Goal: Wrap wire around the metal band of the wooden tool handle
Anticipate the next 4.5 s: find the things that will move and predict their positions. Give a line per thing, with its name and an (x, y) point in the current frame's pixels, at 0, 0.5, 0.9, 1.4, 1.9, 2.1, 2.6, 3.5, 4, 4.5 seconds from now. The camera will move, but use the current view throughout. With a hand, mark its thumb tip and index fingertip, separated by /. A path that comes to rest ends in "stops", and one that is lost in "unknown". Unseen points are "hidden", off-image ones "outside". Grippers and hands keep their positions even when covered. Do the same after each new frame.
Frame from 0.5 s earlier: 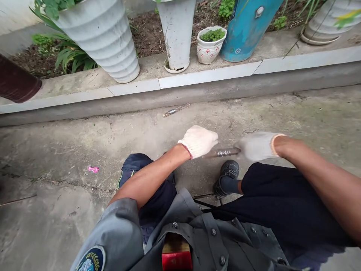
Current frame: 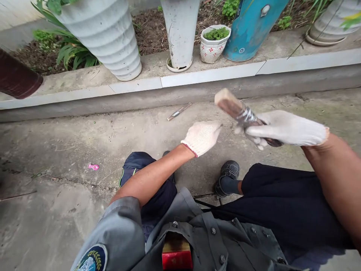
thick wooden handle wrapped with wire: (247, 118) (231, 139) (236, 108) (232, 152) (236, 108) (246, 119) (234, 138) (241, 123) (246, 112) hidden
left hand: (220, 128)/(216, 131) (218, 141)/(213, 142) (220, 131)/(215, 134) (218, 129)/(213, 131) (223, 132)/(219, 135) (217, 127)/(215, 130) (217, 133)/(214, 136) (214, 127)/(214, 129) (218, 131)/(215, 134) (211, 133)/(210, 134)
right hand: (241, 139)/(240, 143) (238, 141)/(248, 143) (233, 120)/(241, 128) (242, 159)/(254, 155) (235, 120)/(246, 126) (241, 135)/(241, 135) (239, 142)/(258, 142) unknown

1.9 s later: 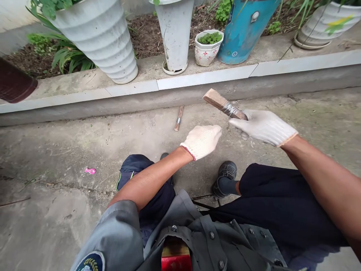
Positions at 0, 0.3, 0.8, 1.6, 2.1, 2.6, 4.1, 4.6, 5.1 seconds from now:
thick wooden handle wrapped with wire: (230, 110) (241, 121) (230, 139) (236, 124) (240, 114) hidden hidden (232, 118) (238, 146)
left hand: (219, 134)/(215, 136) (213, 129)/(211, 131) (213, 135)/(210, 138) (210, 129)/(210, 131) (214, 133)/(211, 135) (207, 135)/(206, 135) (214, 125)/(212, 127) (218, 134)/(211, 137) (210, 120)/(207, 122)
right hand: (230, 122)/(241, 128) (236, 137)/(236, 136) (235, 143)/(253, 143) unknown

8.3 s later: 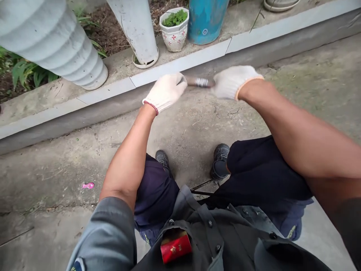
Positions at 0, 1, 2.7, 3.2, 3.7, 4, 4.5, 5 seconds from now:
thick wooden handle wrapped with wire: (202, 82) (198, 66) hidden hidden (258, 30) (244, 44) (248, 54) (205, 121)
left hand: (184, 85)/(184, 92) (179, 100)/(178, 108) unknown
right hand: (209, 93)/(220, 93) (196, 84)/(205, 90) unknown

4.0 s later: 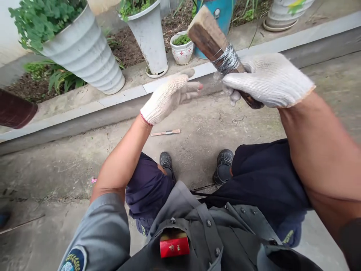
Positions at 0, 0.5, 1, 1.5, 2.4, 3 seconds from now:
thick wooden handle wrapped with wire: (227, 59) (233, 66) (204, 121) (205, 115) (197, 130) (196, 102)
left hand: (193, 72)/(202, 75) (198, 109)/(201, 115) (186, 126)/(180, 134) (183, 114)/(183, 118) (182, 120)/(179, 126) (181, 112)/(180, 117)
right hand: (221, 81)/(230, 91) (231, 85)/(244, 94) (213, 127)/(221, 126) (202, 128)/(209, 123) (207, 135)/(209, 133) (191, 115)/(197, 113)

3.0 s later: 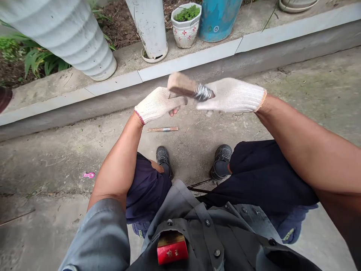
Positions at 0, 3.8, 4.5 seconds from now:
thick wooden handle wrapped with wire: (202, 93) (190, 135) (205, 95)
left hand: (183, 105)/(182, 111) (179, 116)/(176, 122) (182, 115)/(184, 120)
right hand: (196, 108)/(201, 106) (204, 139)/(206, 136) (200, 118)/(209, 118)

